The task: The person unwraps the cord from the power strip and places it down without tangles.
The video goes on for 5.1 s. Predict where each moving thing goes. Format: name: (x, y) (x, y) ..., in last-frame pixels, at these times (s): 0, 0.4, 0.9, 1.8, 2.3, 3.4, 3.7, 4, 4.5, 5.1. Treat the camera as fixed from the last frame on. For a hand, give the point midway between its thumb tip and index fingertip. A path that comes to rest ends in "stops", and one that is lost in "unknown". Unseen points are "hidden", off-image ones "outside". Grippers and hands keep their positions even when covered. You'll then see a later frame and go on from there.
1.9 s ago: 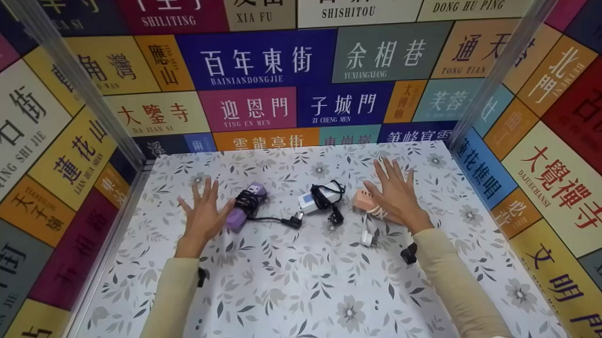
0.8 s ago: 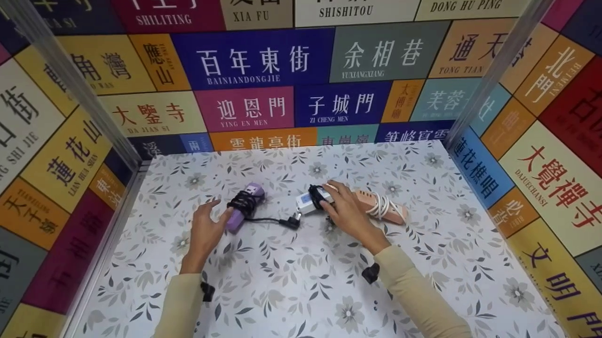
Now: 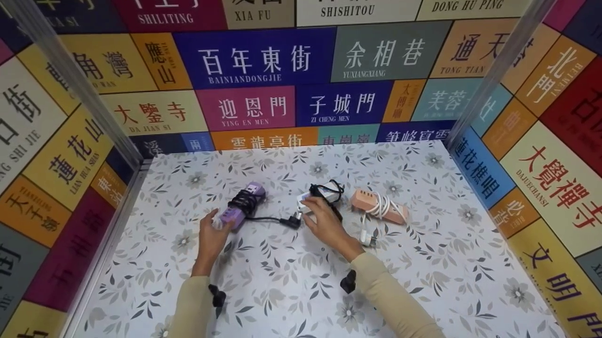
purple power strip with black cord: (244, 206) (244, 206) (243, 205) (243, 205) (244, 207) (256, 197) (257, 196) (263, 198) (268, 200) (262, 199)
left hand: (231, 211) (231, 210) (236, 210) (242, 211) (241, 213) (250, 205) (251, 204) (255, 206) (259, 208) (253, 206)
right hand: (308, 204) (300, 214) (294, 216) (292, 219) (290, 226) (311, 217) (312, 207) (315, 197) (322, 177) (328, 175)

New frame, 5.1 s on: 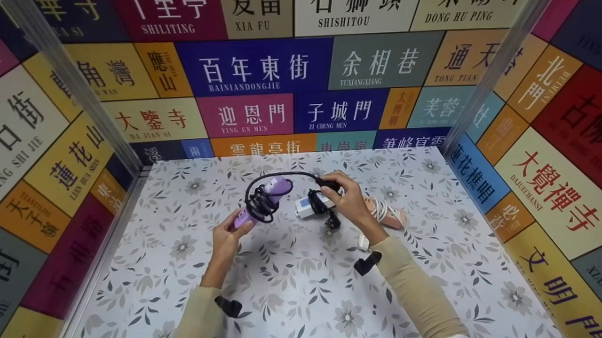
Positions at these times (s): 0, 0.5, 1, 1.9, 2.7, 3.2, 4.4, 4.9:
purple power strip with black cord: (261, 204) (254, 198) (244, 193) (240, 190) (242, 192) (243, 193) (248, 196) (247, 195)
left hand: (252, 211) (246, 208) (235, 204) (232, 201) (233, 203) (233, 203) (238, 206) (237, 206)
right hand: (326, 179) (334, 205) (339, 243) (344, 261) (320, 235) (301, 223) (306, 199) (321, 198)

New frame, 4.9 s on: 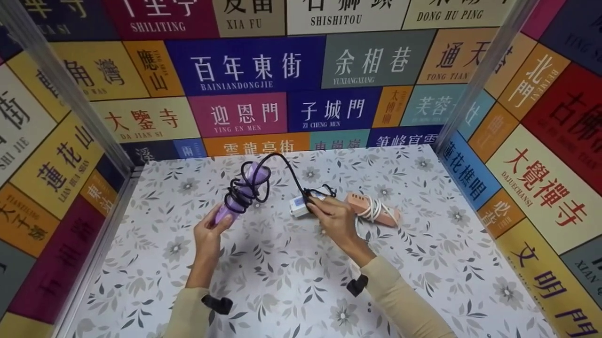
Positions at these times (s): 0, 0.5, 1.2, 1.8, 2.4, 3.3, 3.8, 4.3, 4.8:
purple power strip with black cord: (241, 195) (232, 192) (226, 191) (228, 191) (229, 191) (233, 193) (234, 190) (237, 193) (227, 188)
right hand: (315, 197) (335, 217) (362, 236) (363, 247) (353, 238) (305, 197) (303, 199) (310, 190) (328, 205)

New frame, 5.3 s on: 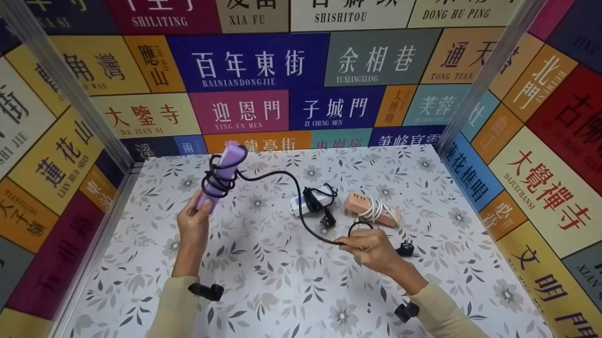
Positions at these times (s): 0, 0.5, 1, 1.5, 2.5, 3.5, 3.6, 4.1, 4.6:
purple power strip with black cord: (219, 177) (221, 182) (234, 190) (236, 190) (241, 191) (240, 192) (240, 192) (244, 195) (249, 196)
left hand: (213, 190) (216, 193) (227, 198) (229, 199) (234, 199) (234, 202) (234, 201) (235, 206) (239, 206)
right hand: (344, 241) (355, 262) (359, 262) (352, 247) (312, 203) (306, 202) (308, 196) (307, 171) (320, 158)

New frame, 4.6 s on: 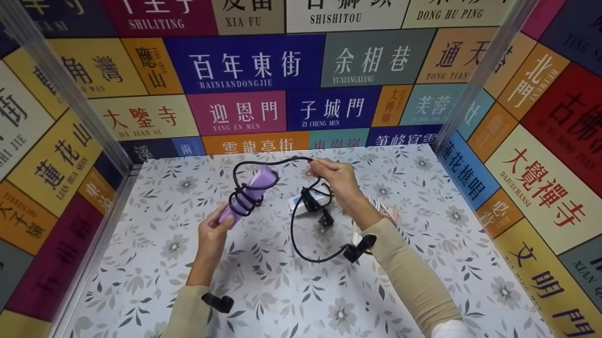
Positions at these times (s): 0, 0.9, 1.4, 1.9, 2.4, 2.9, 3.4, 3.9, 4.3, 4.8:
purple power strip with black cord: (246, 196) (230, 192) (228, 193) (229, 194) (230, 196) (231, 197) (234, 198) (235, 198) (236, 201) (240, 205)
left hand: (237, 206) (224, 203) (222, 202) (224, 203) (225, 205) (224, 207) (229, 206) (229, 206) (231, 208) (233, 212)
right hand: (316, 158) (350, 213) (365, 237) (363, 263) (351, 262) (335, 234) (315, 229) (307, 229) (308, 203) (315, 183)

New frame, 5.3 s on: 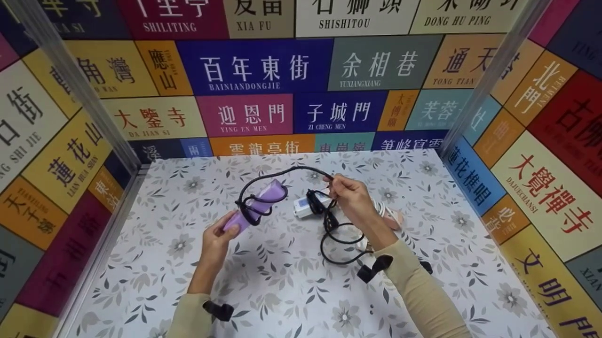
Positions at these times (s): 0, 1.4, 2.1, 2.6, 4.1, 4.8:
purple power strip with black cord: (254, 207) (233, 200) (235, 201) (234, 202) (245, 208) (217, 195)
left hand: (242, 214) (224, 210) (227, 210) (226, 211) (233, 215) (212, 205)
right hand: (335, 180) (311, 269) (304, 255) (296, 263) (314, 198) (326, 248)

